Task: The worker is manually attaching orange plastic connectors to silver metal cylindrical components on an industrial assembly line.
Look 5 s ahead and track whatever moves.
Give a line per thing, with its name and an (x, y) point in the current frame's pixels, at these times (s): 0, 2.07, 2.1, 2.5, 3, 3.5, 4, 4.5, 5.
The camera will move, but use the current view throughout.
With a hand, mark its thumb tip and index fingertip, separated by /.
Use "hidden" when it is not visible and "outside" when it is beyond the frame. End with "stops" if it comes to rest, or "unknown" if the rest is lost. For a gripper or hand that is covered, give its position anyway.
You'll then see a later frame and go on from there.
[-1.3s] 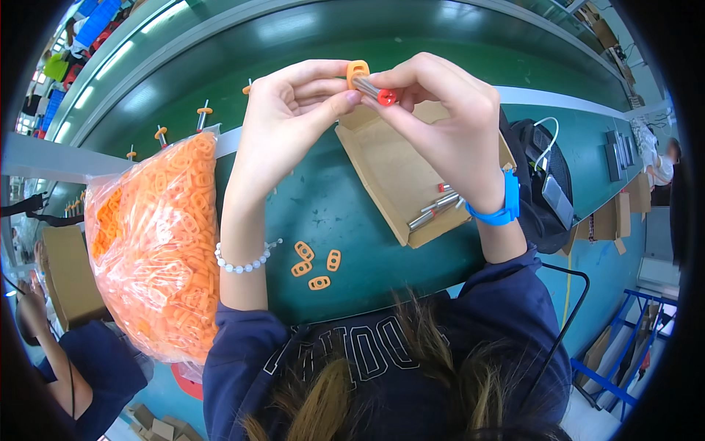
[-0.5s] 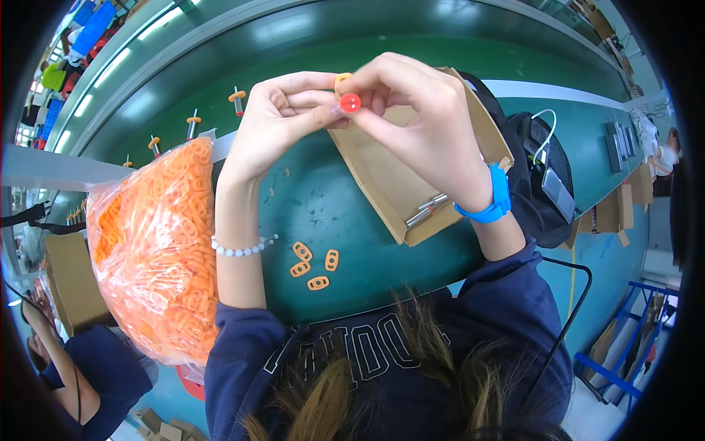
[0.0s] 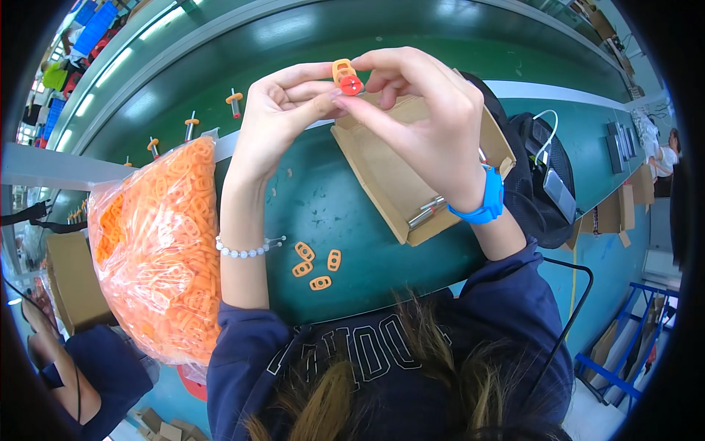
orange plastic connector: (344, 72) (80, 187) stops
silver cylinder with red cap: (349, 83) (86, 198) stops
orange plastic connector: (304, 250) (306, 245) (306, 241) (326, 128) (331, 87) (412, 96) hidden hidden hidden
silver cylinder with red cap: hidden (390, 158) (390, 158) (360, 100) (392, 44) (407, 53) (427, 66) (108, 87) (141, 132)
left hand: (336, 93)/(337, 66) (308, 241)/(293, 226) (308, 235)/(295, 219) (328, 113)/(329, 82) (339, 92)/(330, 63) (384, 109)/(379, 87) (367, 133)/(383, 54) (87, 103)/(111, 60) (152, 156)/(130, 129)
right hand: (350, 99)/(357, 62) (394, 157)/(395, 147) (393, 157)/(391, 148) (373, 116)/(358, 98) (397, 65)/(372, 31) (459, 29)/(458, 13) (425, 95)/(453, 58) unknown

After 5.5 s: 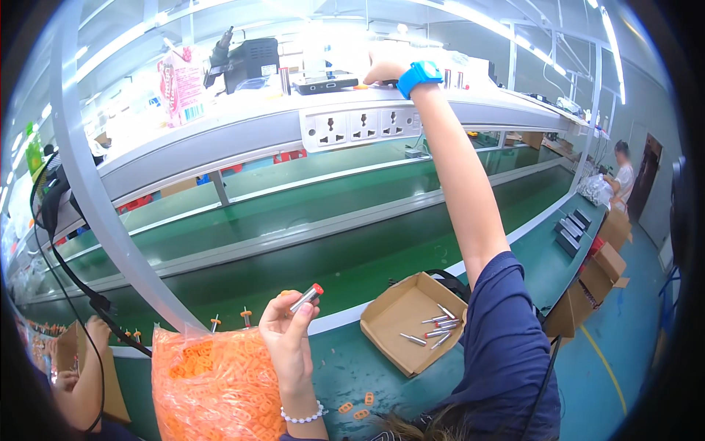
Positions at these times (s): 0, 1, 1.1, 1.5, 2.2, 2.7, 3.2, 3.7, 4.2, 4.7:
orange plastic connector: (286, 292) hidden hidden hidden (356, 273) (349, 270) (347, 271) (341, 276) stops
silver cylinder with red cap: (306, 298) (297, 293) (306, 287) (352, 277) (360, 284) (358, 278) stops
thin white rod: hidden hidden hidden (402, 281) (391, 274) (390, 269) (383, 266) (377, 264) (338, 291) (340, 291)
left hand: (306, 305)/(297, 295) (292, 301)/(288, 291) (297, 298)/(292, 283) (331, 283)/(344, 269) (342, 291)/(352, 277) (346, 285)/(349, 271) (351, 285)/(351, 271) (359, 286)/(349, 272) stops
right hand: (369, 77)/(374, 76) (412, 37)/(409, 33) (438, 99)/(437, 87) (405, 287)/(399, 279) (399, 269)/(387, 272) (387, 267)/(380, 265) (375, 266)/(368, 264) (388, 255)/(379, 246) (380, 260)/(358, 261) (377, 272)/(364, 257)

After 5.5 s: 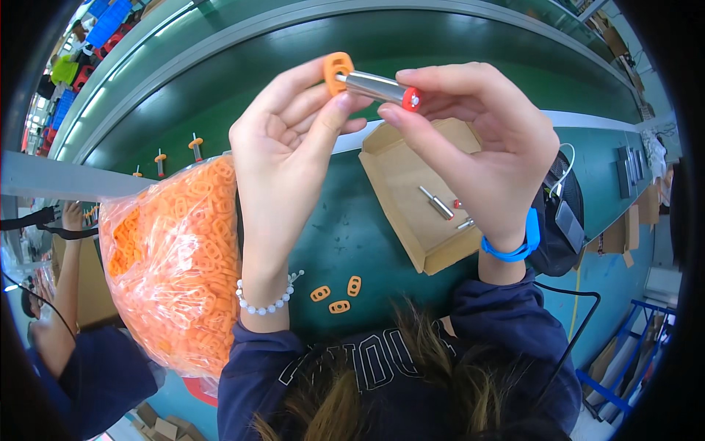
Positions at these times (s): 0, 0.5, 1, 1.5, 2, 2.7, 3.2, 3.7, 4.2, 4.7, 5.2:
orange plastic connector: (338, 74) (369, 88) (372, 87) (373, 88) (323, 91) (250, 129) stops
silver cylinder with red cap: (381, 89) (385, 106) (389, 106) (381, 102) (326, 102) (243, 138) stops
orange plastic connector: (319, 293) (319, 293) (319, 293) (319, 293) (319, 293) (326, 290) (348, 212) (379, 97) (382, 94) (376, 107) (371, 102)
silver cylinder with red cap: (441, 207) (441, 207) (441, 207) (441, 207) (441, 207) (442, 157) (413, 148) (424, 104) (397, 110) (389, 124) (378, 115)
left hand: (348, 92)/(330, 50) (365, 109)/(366, 73) (369, 112)/(368, 73) (366, 111)/(367, 76) (312, 97)/(319, 85) (319, 287)/(320, 272) (332, 215)/(331, 213) (366, 102)/(368, 85) (380, 110)/(380, 85) (367, 120)/(371, 98) (361, 121)/(365, 94)
right hand: (402, 111)/(407, 70) (385, 119)/(390, 87) (386, 119)/(396, 94) (375, 112)/(388, 96) (438, 173)/(445, 144) (454, 160)/(452, 148) (416, 150)/(408, 127) (431, 116)/(421, 85) (410, 117)/(394, 95) (402, 133)/(384, 113) (391, 127)/(381, 95)

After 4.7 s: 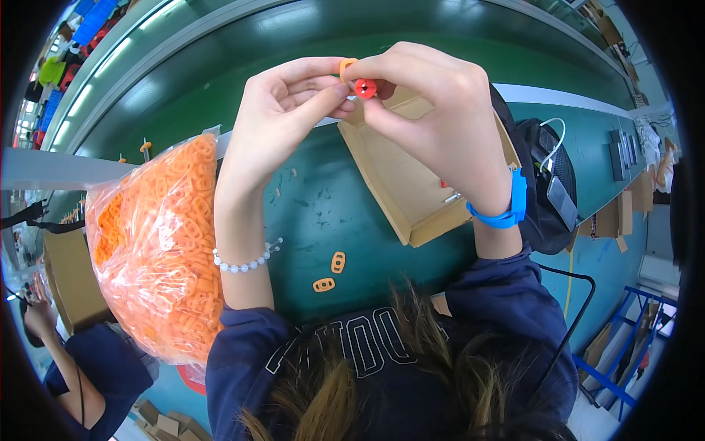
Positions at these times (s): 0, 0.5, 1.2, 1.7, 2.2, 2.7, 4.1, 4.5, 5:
orange plastic connector: (348, 71) (345, 65) (353, 69) (365, 73) (309, 72) (227, 109) stops
silver cylinder with red cap: (362, 86) (352, 76) (365, 83) (383, 91) (315, 87) (231, 120) stops
orange plastic connector: (338, 262) (338, 262) (338, 262) (338, 262) (338, 262) (338, 262) (320, 58) (333, 56) (350, 58)
silver cylinder with red cap: hidden hidden hidden hidden hidden (455, 139) (370, 57) (365, 65) (363, 80)
left hand: (341, 85)/(346, 65) (334, 86)/(340, 62) (336, 88)/(342, 61) (335, 93)/(344, 67) (296, 79)/(301, 63) (275, 114)/(275, 93) (314, 63)/(317, 52) (333, 70)/(333, 51) (344, 80)/(345, 55)
right hand: (377, 96)/(355, 75) (364, 89)/(351, 55) (357, 96)/(372, 79) (354, 103)/(376, 87) (458, 129)/(457, 104) (466, 135)/(465, 131) (376, 71)/(370, 39) (366, 73)/(366, 48) (355, 82)/(378, 75)

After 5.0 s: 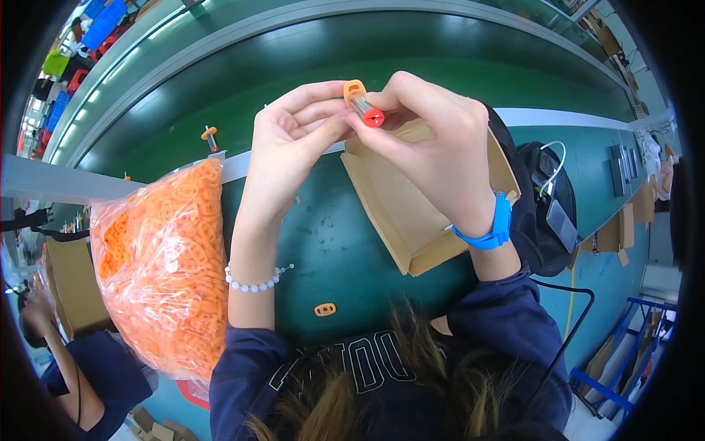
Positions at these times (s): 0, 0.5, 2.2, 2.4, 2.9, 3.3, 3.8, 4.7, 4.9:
orange plastic connector: (355, 94) (359, 97) (248, 115) stops
silver cylinder with red cap: (367, 111) (366, 110) (248, 127) stops
orange plastic connector: (325, 310) (325, 310) (324, 310) (330, 279) (350, 109) (336, 95) (348, 96) (365, 111) (362, 108)
silver cylinder with red cap: hidden hidden (437, 152) (452, 123) (474, 120) (419, 94) (388, 126) (373, 130) (369, 127)
left hand: (348, 114)/(350, 86) (353, 121)/(358, 93) (330, 313)/(324, 296) (321, 278)/(324, 262) (339, 108)/(347, 91) (344, 102)/(336, 75) (352, 116)/(345, 79) (352, 136)/(364, 103) (349, 135)/(361, 101)
right hand: (359, 118)/(382, 111) (364, 121)/(379, 109) (446, 154)/(439, 144) (447, 120)/(438, 97) (434, 126)/(437, 79) (401, 114)/(400, 70) (370, 138)/(389, 112) (353, 133)/(381, 127) (351, 131)/(381, 124)

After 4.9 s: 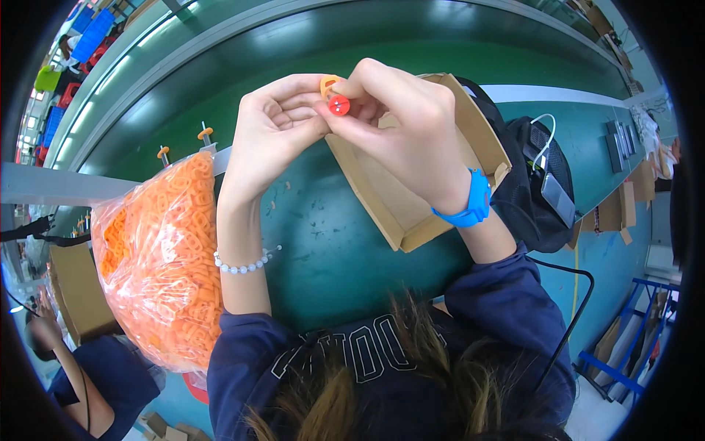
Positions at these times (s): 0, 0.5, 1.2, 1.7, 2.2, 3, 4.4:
orange plastic connector: (329, 86) (334, 88) (278, 98) (227, 127) stops
silver cylinder with red cap: (337, 103) (344, 98) (286, 109) (231, 143) stops
left hand: (327, 117)/(337, 84) (331, 109)/(336, 81) (287, 111)/(281, 96) (150, 284)/(145, 269) (160, 222)/(137, 197) (165, 220)/(146, 199) (122, 223)/(112, 208)
right hand: (326, 111)/(352, 101) (333, 110)/(356, 88) (429, 168)/(427, 165) (421, 162)/(414, 149) (177, 128)/(172, 117) unknown

